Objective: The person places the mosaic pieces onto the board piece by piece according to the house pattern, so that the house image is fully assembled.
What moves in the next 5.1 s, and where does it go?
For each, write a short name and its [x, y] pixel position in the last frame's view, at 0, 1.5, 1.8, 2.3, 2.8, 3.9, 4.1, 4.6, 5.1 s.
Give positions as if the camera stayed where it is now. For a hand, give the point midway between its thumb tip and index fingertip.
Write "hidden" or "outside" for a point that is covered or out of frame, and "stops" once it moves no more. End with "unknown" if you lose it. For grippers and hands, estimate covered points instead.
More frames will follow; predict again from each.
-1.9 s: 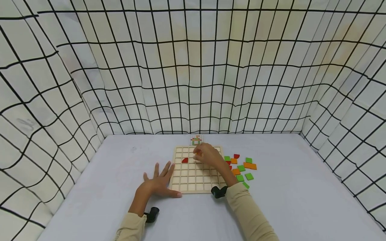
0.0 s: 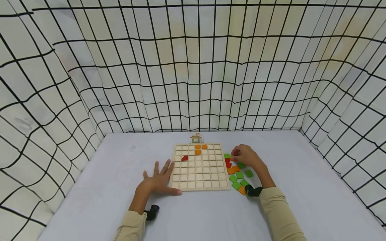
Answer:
green square tile: [227, 155] [227, 155] [227, 155] [227, 154] [227, 153] [218, 152] [213, 152] [197, 157] [192, 157]
right hand: [224, 156] [226, 159] [222, 156] [222, 155] [221, 153] [212, 152] [206, 153] [190, 157] [186, 157]

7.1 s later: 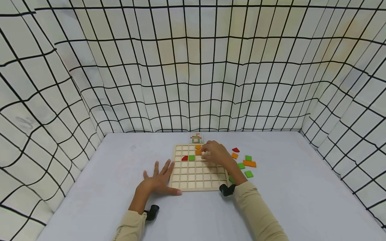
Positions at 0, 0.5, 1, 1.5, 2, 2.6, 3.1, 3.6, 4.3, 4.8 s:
green square tile: [249, 158] [249, 158] [249, 158] [249, 158] [248, 157] [249, 157] [249, 157] [249, 156] [242, 153] [226, 153]
right hand: [194, 155] [210, 154] [227, 155] [238, 156] [240, 157] [241, 158] [241, 157] [241, 157] [234, 153] [219, 154]

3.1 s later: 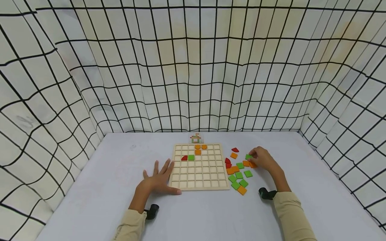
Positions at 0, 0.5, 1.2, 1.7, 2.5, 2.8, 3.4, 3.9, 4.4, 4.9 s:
green square tile: [249, 157] [248, 156] [241, 153] [226, 153] [204, 155] [200, 156] stops
right hand: [240, 157] [240, 157] [233, 153] [218, 154] [196, 155] [192, 157] [190, 158] [190, 158] [192, 157] [201, 154]

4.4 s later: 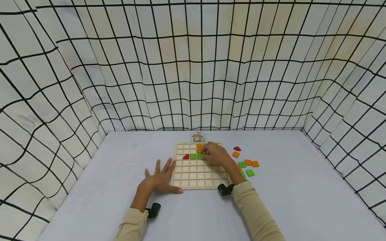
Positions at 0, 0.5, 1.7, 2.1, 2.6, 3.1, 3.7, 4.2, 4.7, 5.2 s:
red quarter-circle tile: [237, 149] [237, 149] [236, 147] [235, 149] [233, 150] [232, 150] [231, 149] [223, 150] [213, 153] [208, 154]
right hand: [194, 156] [202, 153] [230, 148] [226, 148] [224, 149] [223, 152] [221, 151] [214, 151] [204, 154] [198, 155]

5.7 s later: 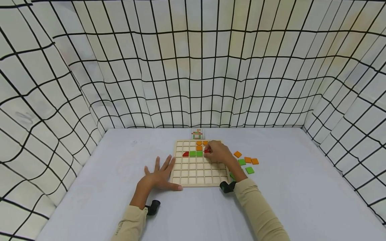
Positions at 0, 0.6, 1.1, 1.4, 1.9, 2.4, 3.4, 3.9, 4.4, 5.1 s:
right hand: [197, 153] [197, 154] [197, 154] [197, 154] [200, 152] [213, 152] [221, 156] stops

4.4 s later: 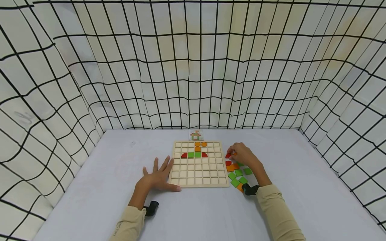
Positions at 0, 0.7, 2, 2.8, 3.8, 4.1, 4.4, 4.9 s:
red quarter-circle tile: [228, 155] [227, 155] [200, 155] [181, 160] [177, 161] stops
right hand: [221, 155] [220, 155] [192, 157] [174, 160] [170, 160] [170, 160] [171, 160] [174, 159]

